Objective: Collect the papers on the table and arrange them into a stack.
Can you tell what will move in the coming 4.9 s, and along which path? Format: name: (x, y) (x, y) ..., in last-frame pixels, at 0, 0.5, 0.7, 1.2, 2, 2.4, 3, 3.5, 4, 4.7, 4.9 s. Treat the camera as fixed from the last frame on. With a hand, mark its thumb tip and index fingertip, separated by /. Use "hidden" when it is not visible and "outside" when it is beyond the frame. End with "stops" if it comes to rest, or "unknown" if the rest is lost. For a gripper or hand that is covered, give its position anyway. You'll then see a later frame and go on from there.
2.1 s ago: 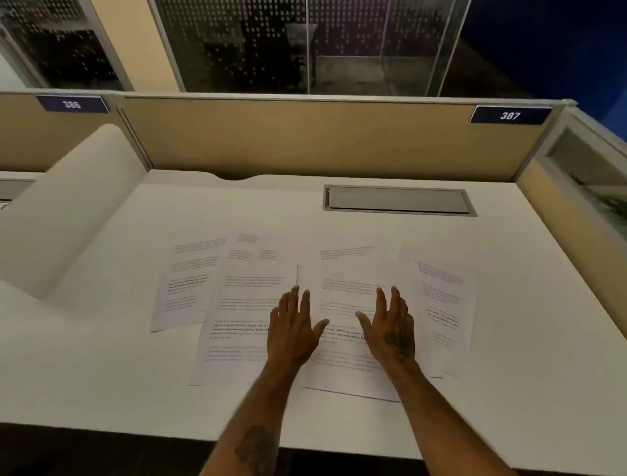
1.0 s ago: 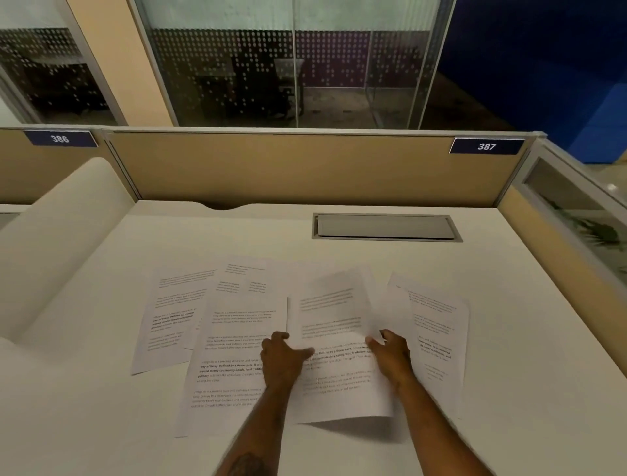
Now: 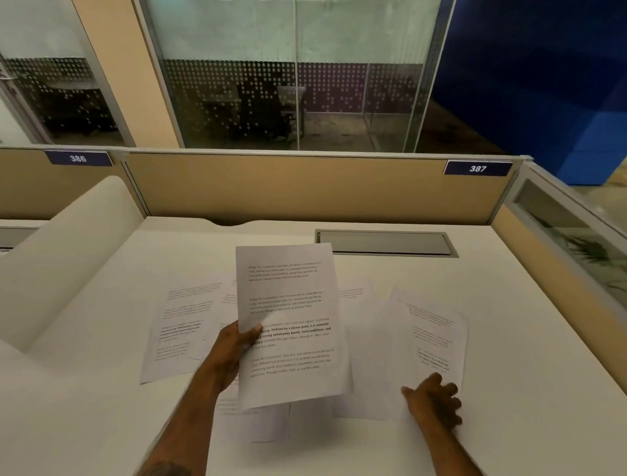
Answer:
printed paper sheet: (291, 324) (286, 316) (288, 310) (290, 312) (286, 312) (285, 305) (248, 335) (229, 271) (132, 303) hidden hidden
printed paper sheet: (390, 339) (387, 347) (442, 288) (429, 344) (404, 340) (411, 310) (294, 236) (263, 271) (179, 302) (175, 284) (199, 278)
printed paper sheet: (425, 339) (425, 339) (425, 339) hidden hidden hidden (260, 257) hidden hidden hidden hidden
printed paper sheet: (240, 417) (240, 417) (240, 417) (240, 417) (240, 417) (240, 417) (240, 417) (240, 417) (240, 417) (309, 333) (333, 328)
left hand: (263, 330)/(265, 321) (258, 319)/(263, 313) (259, 314)/(264, 307) (263, 316)/(267, 308) (260, 315)/(263, 308) (257, 309)/(261, 303) (262, 292)/(267, 286) (240, 284)/(254, 286) (165, 328)/(168, 322) (178, 316)/(182, 310) (190, 315)/(194, 309)
right hand: (405, 391)/(433, 391) (429, 350)/(438, 348) (487, 289)/(495, 290) (389, 355)/(388, 353) (410, 371)/(445, 382) (429, 329)/(436, 323) (336, 273)/(339, 264) (300, 290)/(305, 277) (272, 361)/(295, 354) (355, 327)/(359, 337) (370, 328)/(383, 330)

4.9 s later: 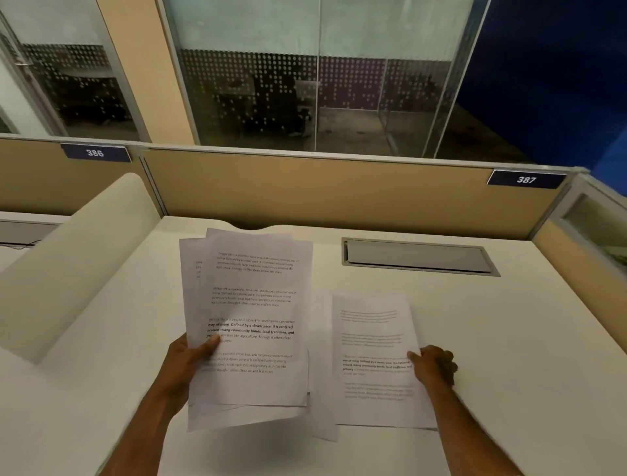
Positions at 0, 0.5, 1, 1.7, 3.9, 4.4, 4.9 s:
printed paper sheet: (253, 322) (266, 310) (263, 286) hidden hidden hidden hidden
printed paper sheet: (378, 361) (391, 342) (369, 262) (283, 305) (142, 341) (141, 339) (148, 336)
bunch of printed paper sheets: hidden hidden (286, 397) (286, 397) (299, 375) (288, 370) (277, 365)
left hand: (218, 338)/(222, 331) (234, 325)/(235, 318) (239, 302)/(240, 293) (251, 307)/(254, 299) (123, 364)/(131, 346) (122, 363)/(130, 345) (130, 359)/(136, 343)
right hand: (409, 355)/(423, 358) (416, 337)/(424, 330) (410, 265)/(405, 259) (317, 286)/(331, 265) (312, 387)/(348, 382) unknown

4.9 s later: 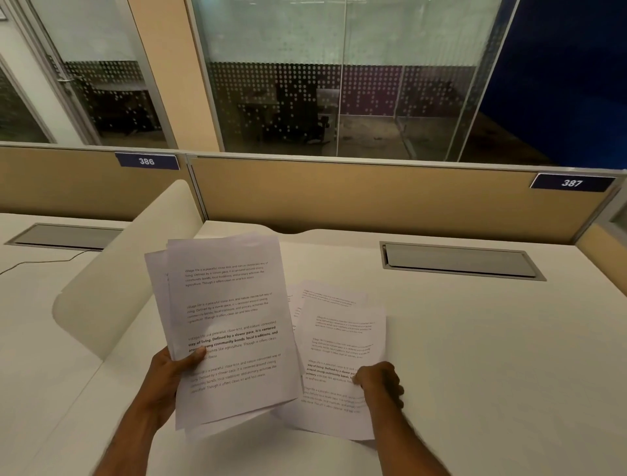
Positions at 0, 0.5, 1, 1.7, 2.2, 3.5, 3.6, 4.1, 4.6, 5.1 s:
printed paper sheet: (233, 332) (234, 323) (231, 303) hidden hidden hidden hidden hidden hidden hidden
bunch of printed paper sheets: (337, 365) (362, 324) (314, 288) (260, 309) (188, 325) (164, 313) (173, 307) (200, 287) hidden hidden
bunch of printed paper sheets: (349, 339) (349, 339) (349, 339) (349, 339) (306, 328) (235, 318) (243, 298) (179, 260) (374, 305) outside
left hand: (205, 355)/(206, 340) (208, 343)/(209, 332) (238, 320)/(240, 310) (226, 333)/(226, 323) (159, 356)/(159, 342) (138, 337)/(143, 326) (147, 330)/(151, 320) (204, 304)/(210, 295) (282, 290)/(308, 299) (380, 312)/(375, 308)
right hand: (358, 379)/(369, 381) (378, 322)/(381, 313) (340, 293)/(343, 279) (316, 295)/(324, 294) (332, 350)/(354, 346) (300, 333)/(311, 320) (318, 313)/(323, 298) (313, 288)/(319, 277) (363, 317)/(367, 294) (445, 306)/(441, 292)

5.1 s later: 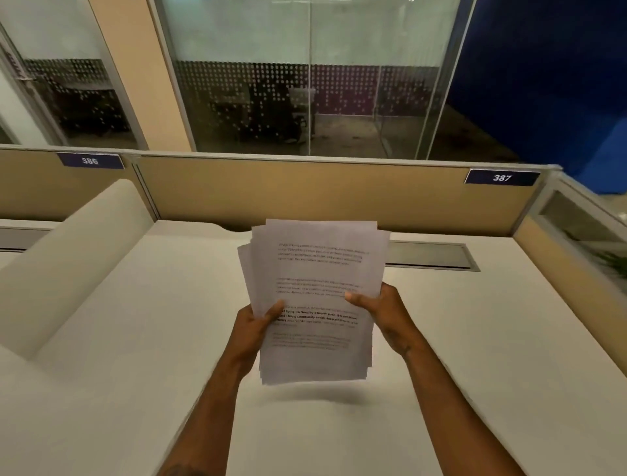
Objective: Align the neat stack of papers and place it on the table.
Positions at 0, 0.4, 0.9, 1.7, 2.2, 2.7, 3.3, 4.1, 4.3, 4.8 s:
bunch of printed paper sheets: (317, 302) (305, 324) (300, 319) (309, 324) (305, 307) (327, 331) (333, 344) (324, 313) (321, 310) (340, 277)
left hand: (284, 302)/(286, 300) (279, 321)/(277, 303) (259, 271)/(271, 294) (288, 313)/(290, 307) (277, 303)/(271, 301) (275, 304)/(281, 304) (289, 349)/(289, 339) (299, 265)/(293, 262) (306, 254)/(302, 243) (292, 301)/(296, 298)
right hand: (345, 295)/(346, 282) (334, 298)/(333, 288) (342, 268)/(335, 289) (330, 306)/(329, 299) (354, 316)/(350, 307) (376, 309)/(370, 306) (376, 339)/(372, 327) (357, 317)/(349, 310) (353, 310)/(346, 308) (369, 291)/(365, 286)

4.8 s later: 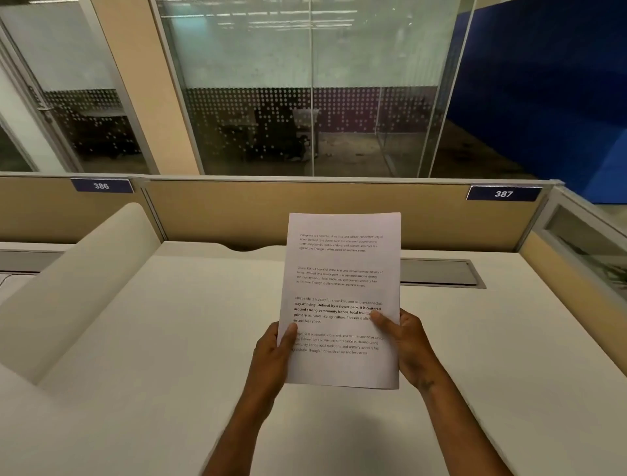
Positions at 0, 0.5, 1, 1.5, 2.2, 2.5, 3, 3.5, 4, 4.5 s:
bunch of printed paper sheets: (341, 299) (343, 291) (307, 272) (294, 266) (295, 273) stops
left hand: (293, 324)/(298, 320) (298, 329)/(304, 326) (267, 300)/(272, 298) (259, 291)/(261, 290) (264, 291)/(265, 294) (262, 294)/(262, 301) (258, 296)/(262, 299) (259, 297)/(261, 300) (259, 299)/(259, 303) (255, 298)/(253, 304)
right hand: (371, 313)/(367, 307) (373, 302)/(369, 298) (341, 317)/(337, 311) (320, 301)/(318, 300) (321, 302)/(318, 307) (322, 302)/(325, 303) (324, 302)/(325, 303) (325, 303)/(327, 305) (324, 305)/(325, 308) (328, 301)/(329, 307)

